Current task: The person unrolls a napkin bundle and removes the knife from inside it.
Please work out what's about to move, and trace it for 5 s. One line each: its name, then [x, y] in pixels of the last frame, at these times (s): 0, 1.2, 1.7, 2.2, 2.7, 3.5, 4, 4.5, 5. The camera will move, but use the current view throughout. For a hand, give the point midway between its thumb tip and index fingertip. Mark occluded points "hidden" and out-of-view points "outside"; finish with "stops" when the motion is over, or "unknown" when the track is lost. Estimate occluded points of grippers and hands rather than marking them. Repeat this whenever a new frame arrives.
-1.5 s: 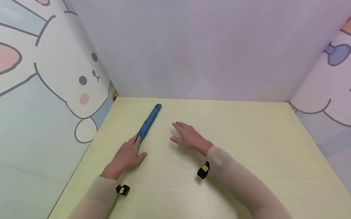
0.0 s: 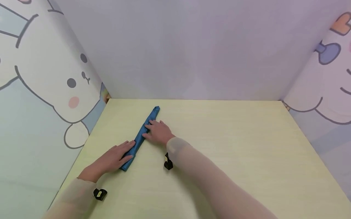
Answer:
blue rolled napkin bundle: [141, 136] [152, 135] [162, 134] [174, 134] [186, 131] [189, 130] stops
right hand: [142, 131] [153, 130] [162, 129] [174, 128] [185, 125] [193, 138] [191, 143] stops

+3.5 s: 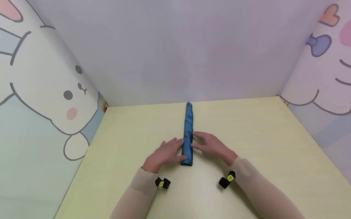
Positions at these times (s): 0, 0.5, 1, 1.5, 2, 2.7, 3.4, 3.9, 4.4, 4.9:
right hand: [192, 139] [190, 145] [193, 146] [192, 146] [192, 146] [196, 142] [194, 149] stops

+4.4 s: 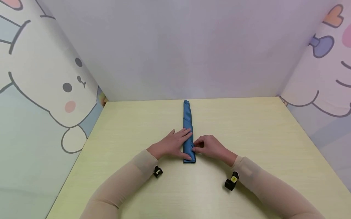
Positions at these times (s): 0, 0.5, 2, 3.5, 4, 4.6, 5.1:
right hand: [193, 149] [194, 149] [194, 147] [199, 153] [206, 159] [206, 159] [196, 157]

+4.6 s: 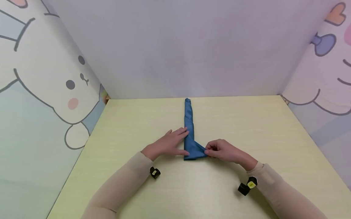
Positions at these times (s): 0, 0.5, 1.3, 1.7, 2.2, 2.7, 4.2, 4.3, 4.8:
left hand: [190, 144] [184, 148] [186, 151] [184, 152] [182, 152] [177, 152] [176, 149] [179, 149] [180, 150]
right hand: [207, 156] [197, 154] [189, 151] [189, 139] [187, 139] unknown

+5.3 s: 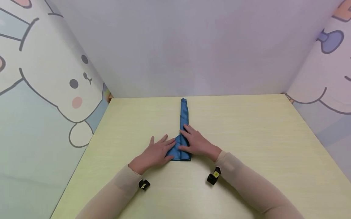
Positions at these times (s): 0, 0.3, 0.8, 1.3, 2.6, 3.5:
right hand: [179, 140] [174, 141] [169, 144] [173, 145] unknown

